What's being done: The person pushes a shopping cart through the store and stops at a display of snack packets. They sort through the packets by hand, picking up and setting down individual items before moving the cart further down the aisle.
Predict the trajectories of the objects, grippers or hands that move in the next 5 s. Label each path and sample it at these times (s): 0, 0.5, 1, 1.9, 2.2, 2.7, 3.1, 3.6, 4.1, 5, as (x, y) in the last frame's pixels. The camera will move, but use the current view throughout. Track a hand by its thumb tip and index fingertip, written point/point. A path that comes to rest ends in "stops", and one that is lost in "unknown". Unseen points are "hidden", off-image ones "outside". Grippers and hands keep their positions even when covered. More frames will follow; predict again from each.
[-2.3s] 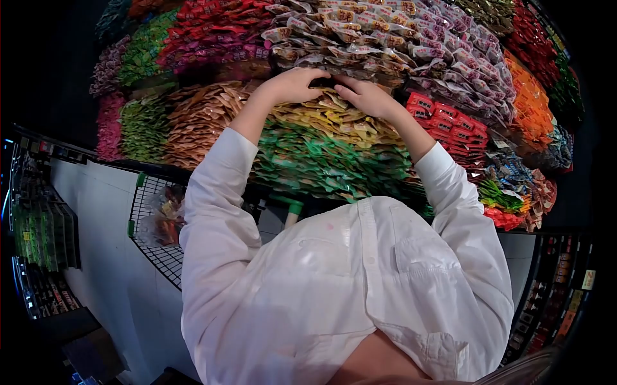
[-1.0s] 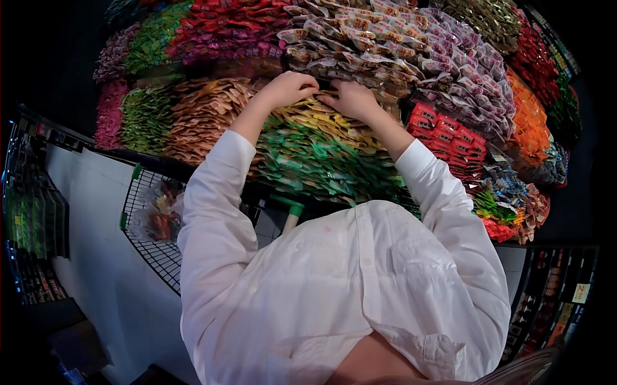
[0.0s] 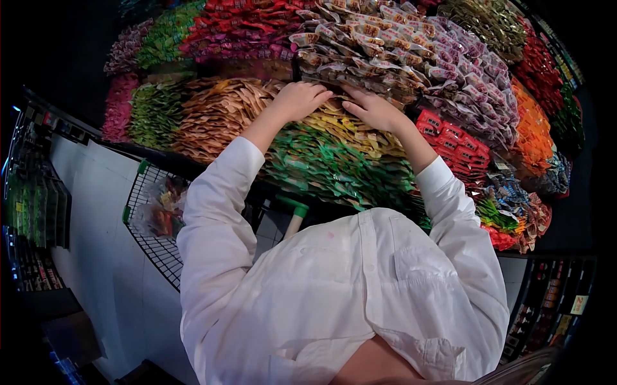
left hand: (329, 97)/(325, 88) (302, 70)/(294, 77) (304, 68)/(298, 72) (312, 84)/(309, 75) (317, 82)/(313, 83) (301, 93)/(303, 72) (273, 104)/(295, 76) (305, 91)/(305, 67) (296, 103)/(295, 83) (319, 91)/(316, 84)
right hand: (344, 102)/(342, 89) (356, 97)/(353, 89) (349, 92)/(346, 85) (350, 97)/(345, 93) (349, 96)/(344, 91) (351, 95)/(348, 88) (370, 93)/(363, 80) (404, 104)/(405, 94) (388, 108)/(387, 100) (374, 110)/(373, 105)

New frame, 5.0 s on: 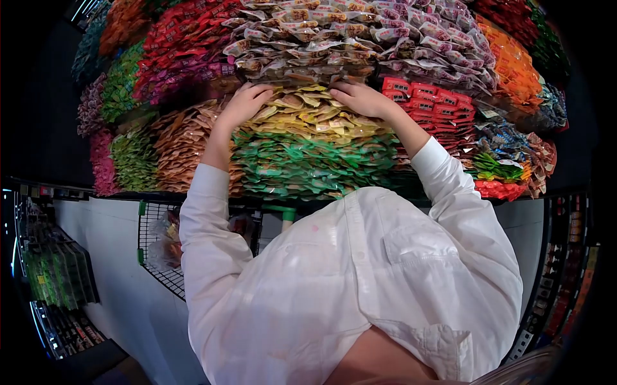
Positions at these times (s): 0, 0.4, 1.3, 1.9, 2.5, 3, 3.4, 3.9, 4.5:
shopping cart with green trim: (169, 243) (169, 243) (169, 243) (169, 243) (169, 243) (169, 243) (169, 243) (169, 243) (213, 272)
left hand: (270, 93)/(268, 86) (269, 91)/(269, 89) (292, 105)/(285, 88) (302, 101)/(292, 81) (296, 114)/(297, 85) (287, 93)/(279, 79) (261, 184)/(261, 180) (270, 258)/(258, 248) (282, 317)/(276, 316)
right hand: (330, 95)/(331, 88) (333, 91)/(335, 86) (306, 93)/(310, 93) (307, 90)/(306, 86) (316, 97)/(310, 86) (330, 82)/(327, 72) (395, 106)/(389, 103) (307, 218)/(278, 209) (294, 258)/(291, 254)

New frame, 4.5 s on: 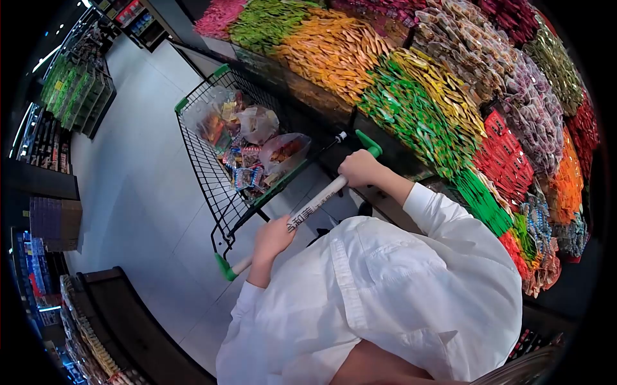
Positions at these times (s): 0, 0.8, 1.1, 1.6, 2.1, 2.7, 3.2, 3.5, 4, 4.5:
shopping cart with green trim: (251, 154) (268, 152) (274, 153) (273, 139) (222, 102) (212, 88) (225, 17) stops
left hand: (295, 229)/(288, 225) (294, 227)/(285, 222) (290, 231)/(284, 227) (304, 222)/(291, 224) (256, 168)/(256, 178) (225, 143)/(218, 156) (297, 59)/(301, 50) (347, 32)/(352, 18) (351, 22)/(356, 16) (357, 25)/(367, 18)
right hand: (352, 182)/(350, 178) (344, 178)/(345, 175) (346, 184)/(346, 180) (346, 175)/(348, 172) (305, 137)/(307, 134) (301, 66)/(304, 55) (387, 50)/(383, 35) (389, 49)/(381, 35) (389, 7)/(394, 5) (389, 13)/(390, 11)

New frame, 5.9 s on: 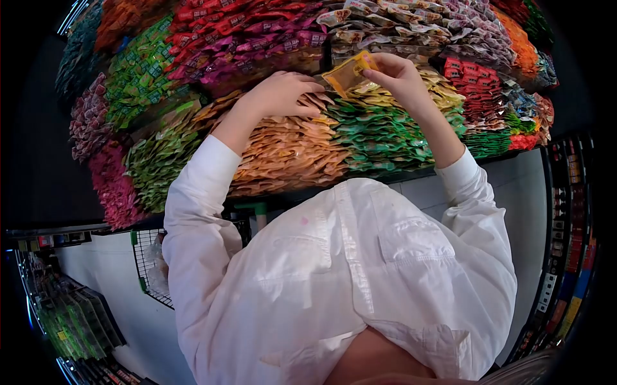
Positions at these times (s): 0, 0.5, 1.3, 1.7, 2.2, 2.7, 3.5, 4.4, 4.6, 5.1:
orange snack packet: (349, 74) (324, 83) (308, 102) (289, 107) (265, 113) (229, 133) (218, 140) hidden hidden hidden
left hand: (317, 111)/(322, 87) (271, 141)/(269, 117) (299, 139)/(276, 108) (303, 148)/(277, 117) (225, 148)/(220, 141) (218, 143)/(212, 127) (212, 137)/(215, 117) (217, 136)/(214, 117) (211, 145)/(208, 126) (262, 164)/(247, 138)
right hand: (363, 73)/(358, 59) (338, 88)/(336, 72) (324, 105)/(322, 93) (307, 108)/(302, 96) (282, 112)/(277, 100) (244, 129)/(238, 121) (231, 144)/(222, 139) (223, 168)/(223, 146) (234, 149)/(231, 130) (308, 80)/(304, 68)

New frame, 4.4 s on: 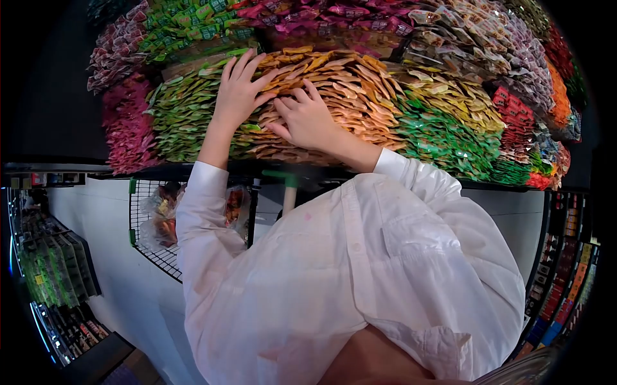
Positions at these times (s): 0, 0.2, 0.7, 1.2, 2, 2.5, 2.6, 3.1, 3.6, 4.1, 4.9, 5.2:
orange snack packet: hidden hidden hidden hidden (293, 76) (287, 88) (287, 91) (289, 100) hidden hidden hidden hidden
left hand: (273, 91)/(277, 70) (267, 98)/(271, 76) (317, 132)/(310, 101) (317, 132)/(309, 104) (308, 120)/(293, 94) (312, 123)/(295, 102) (311, 124)/(296, 103) (308, 127)/(297, 105) (305, 128)/(294, 108) (286, 122)/(273, 99) (243, 129)/(247, 112) (260, 120)/(258, 105)
right hand: (274, 126)/(278, 102) (300, 107)/(301, 87) (393, 64)/(389, 52) (334, 55)/(336, 43) (312, 74)/(307, 60) (302, 83)/(296, 73) (300, 86)/(293, 78) (307, 118)/(297, 99) (289, 116)/(296, 98) (366, 48)/(362, 40) (291, 50)/(287, 47) (307, 16)/(303, 16)

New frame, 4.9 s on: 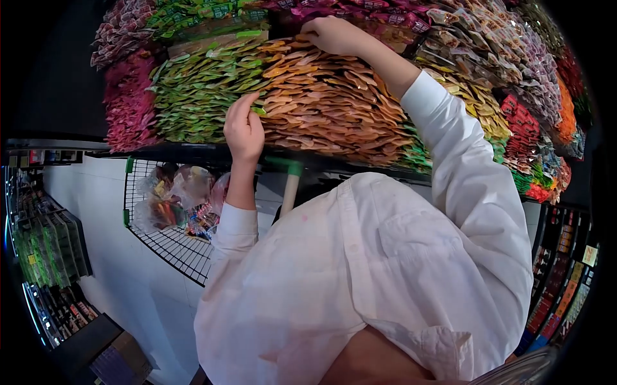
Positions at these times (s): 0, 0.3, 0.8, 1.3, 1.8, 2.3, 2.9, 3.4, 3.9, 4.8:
orange snack packet: hidden (311, 18) (327, 19) (402, 56) (421, 110) (406, 123) (426, 110) (422, 109) (398, 99) (385, 95)
left hand: (249, 110)/(254, 94) (267, 103)/(266, 88) (299, 97)/(288, 77) (318, 101)/(315, 79) (376, 110)/(388, 94) (385, 103)/(393, 93) (387, 95)/(405, 83) (385, 97)/(415, 86) (388, 86)/(408, 73) (389, 84)/(403, 70)
right hand: (304, 35)/(300, 32) (326, 1)/(322, 1) (354, 9)/(340, 5) (429, 47)/(416, 46) (441, 116)/(435, 106) (423, 139)/(419, 127) (444, 125)/(443, 114) (440, 127)/(440, 116) (405, 119)/(405, 107) (379, 114)/(385, 94)

